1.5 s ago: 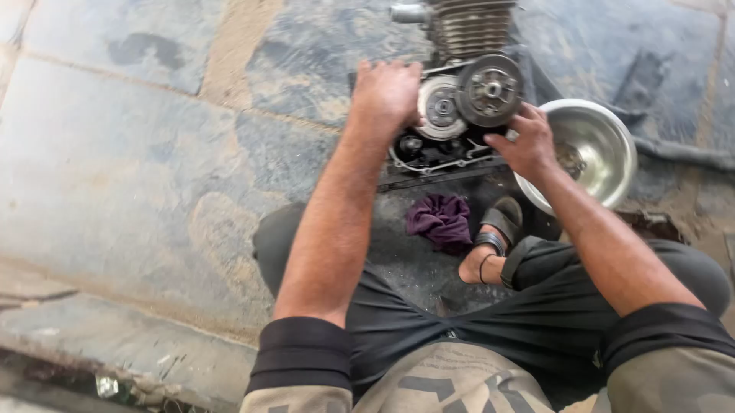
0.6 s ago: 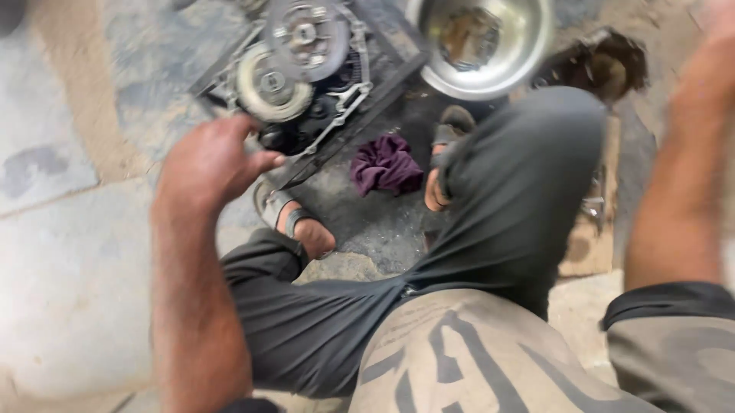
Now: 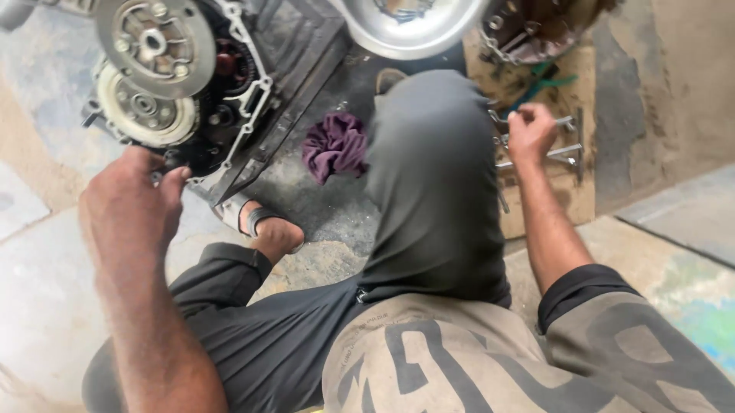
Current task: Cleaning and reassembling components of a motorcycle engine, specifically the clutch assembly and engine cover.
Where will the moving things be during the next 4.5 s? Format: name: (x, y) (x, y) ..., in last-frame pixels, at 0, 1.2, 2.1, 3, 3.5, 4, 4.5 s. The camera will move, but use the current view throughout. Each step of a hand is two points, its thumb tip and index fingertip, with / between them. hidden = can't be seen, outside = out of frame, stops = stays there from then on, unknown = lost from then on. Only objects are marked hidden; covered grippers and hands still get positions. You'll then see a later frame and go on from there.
purple cloth rag: (335, 147) (335, 147) (324, 177) (297, 207) (308, 212) (280, 193) (298, 204)
left hand: (180, 169)/(158, 171) (204, 184)/(174, 197) (357, 173)/(351, 167) (276, 209)/(285, 192) (261, 198)/(301, 186) (245, 202)/(252, 176) (257, 196)/(263, 178)
right hand: (512, 112)/(521, 106) outside (292, 136)/(288, 121) (292, 199)/(288, 188) (294, 206)/(286, 200) (258, 191)/(256, 180) (287, 194)/(281, 187)

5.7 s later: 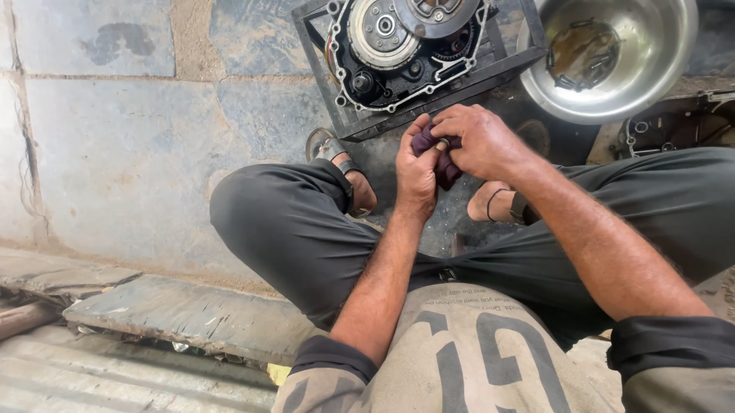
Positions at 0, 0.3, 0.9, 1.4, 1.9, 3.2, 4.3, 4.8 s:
purple cloth rag: (439, 154) (443, 159) (447, 154) (448, 149) (445, 150) (440, 155) (459, 153) (471, 128)
metal spacer ring: hidden hidden (451, 130) (483, 91) (472, 97) hidden hidden hidden
left hand: (441, 143)/(428, 118) (440, 136)/(432, 121) (388, 133)/(440, 115) (387, 134)/(431, 118) (385, 134)/(433, 117) (413, 132)/(417, 130) (443, 154)/(435, 124) (418, 145)/(446, 134)
right hand: (452, 148)/(432, 134) (452, 154)/(431, 133) (450, 152)/(437, 129) (484, 85)/(473, 84) (495, 96)/(467, 79) (646, 195)/(652, 182) outside (448, 149)/(452, 124)

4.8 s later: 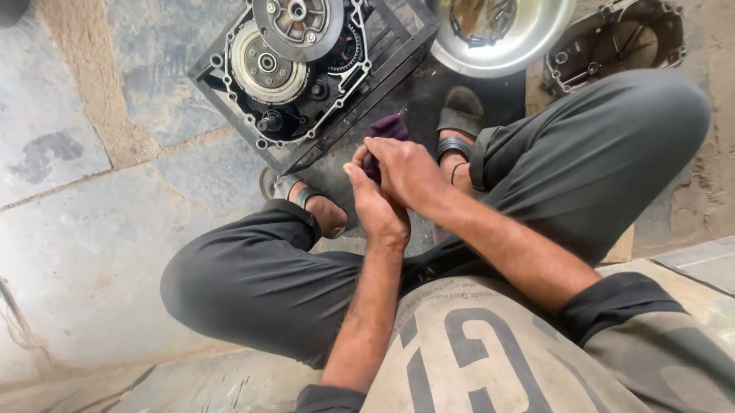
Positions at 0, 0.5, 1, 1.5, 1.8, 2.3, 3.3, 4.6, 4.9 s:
purple cloth rag: (385, 138) (392, 143) (389, 152) (379, 173) (390, 160) (389, 170) (399, 142) (278, 116) (272, 56)
left hand: (341, 172)/(366, 150) (350, 165)/(372, 144) (360, 175)/(363, 167) (372, 171)/(360, 159) (374, 167)/(365, 156) (381, 181)/(360, 182) (383, 135)/(366, 106) (208, 91)/(198, 65) (322, 114)/(308, 119)
right hand: (369, 166)/(365, 141) (366, 153)/(369, 164) (368, 225)/(364, 206) (727, 123)/(710, 126) (563, 83)/(566, 78) (497, 45)/(499, 34) outside (279, 49)/(253, 60) outside

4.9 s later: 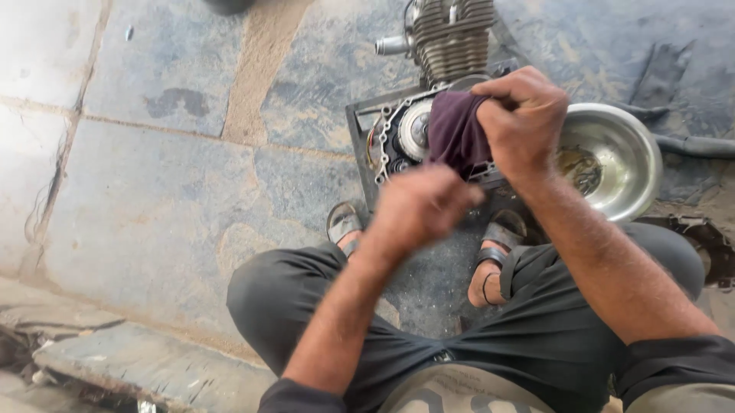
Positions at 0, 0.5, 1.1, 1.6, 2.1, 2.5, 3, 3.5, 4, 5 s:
purple cloth rag: (457, 132) (391, 156) (394, 159) (408, 172) (403, 192) (393, 181) (402, 184) (398, 171) (396, 200) (407, 195)
left hand: (470, 185)/(452, 182) (415, 164)/(387, 140) (405, 157)/(397, 150) (444, 166)/(444, 154) (455, 171)/(451, 160) (431, 155)/(417, 155) (430, 159)/(416, 156) (450, 177)/(433, 151) (436, 174)/(439, 156) (456, 174)/(463, 144)
right hand: (490, 99)/(478, 89) (456, 151)/(446, 144) (463, 152)/(454, 149) (416, 226)/(401, 221) (425, 159)/(415, 130) (427, 177)/(430, 122) (439, 185)/(431, 171) (479, 137)/(476, 138) (428, 176)/(424, 158) (451, 176)/(449, 158)

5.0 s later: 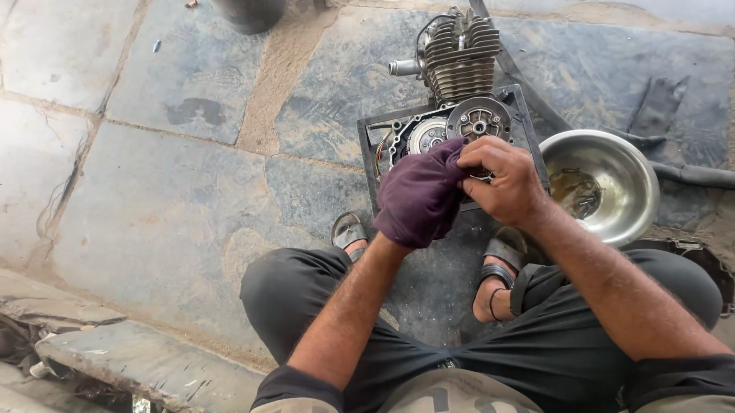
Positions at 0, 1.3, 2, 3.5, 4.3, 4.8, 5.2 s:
purple cloth rag: (419, 195) (423, 207) (433, 178) (430, 177) (428, 191) stops
left hand: (469, 176)/(476, 148) (462, 188)/(458, 178) (471, 175)/(461, 150) (461, 164)/(456, 144) (456, 167)/(454, 161) (452, 162)/(450, 148) (467, 167)/(466, 152)
right hand: (461, 180)/(461, 163) (451, 182)/(455, 171) (498, 142)/(491, 148) (504, 153)/(484, 131) (471, 165)/(476, 135) (479, 204)/(470, 203) (461, 170)/(453, 163)

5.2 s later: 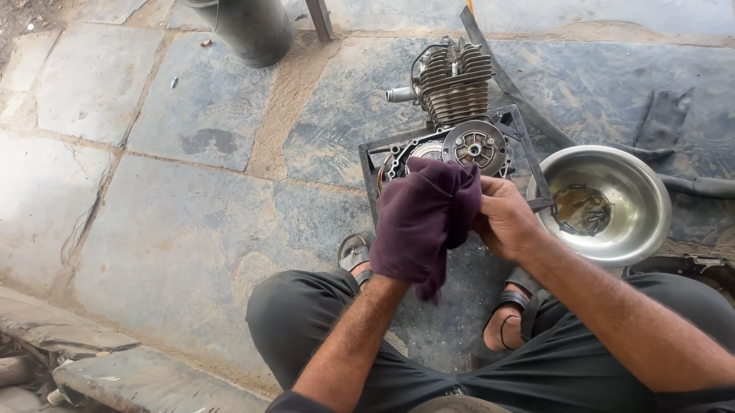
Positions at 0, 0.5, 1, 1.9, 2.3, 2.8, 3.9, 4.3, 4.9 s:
purple cloth rag: (425, 218) (421, 217) (424, 217) (425, 223) (432, 215) (438, 219) (448, 222) (446, 223) (489, 219)
small flat-headed metal pin: hidden hidden hidden hidden hidden hidden hidden (479, 204) (543, 180)
left hand: (462, 195)/(460, 181) (467, 200)/(461, 181) (468, 209)/(465, 194) (471, 222)/(469, 215) (464, 198)/(460, 197) (483, 207)/(480, 199) (487, 220)/(482, 213) (492, 215)/(486, 193) (466, 347)/(474, 317)
right hand: (460, 196)/(452, 189) (466, 195)/(459, 180) (464, 204)/(468, 201) (471, 206)/(471, 204) (462, 197)/(458, 193) (470, 200)/(470, 199) (485, 207)/(481, 191) (494, 200)/(497, 191) (556, 182)/(553, 161)

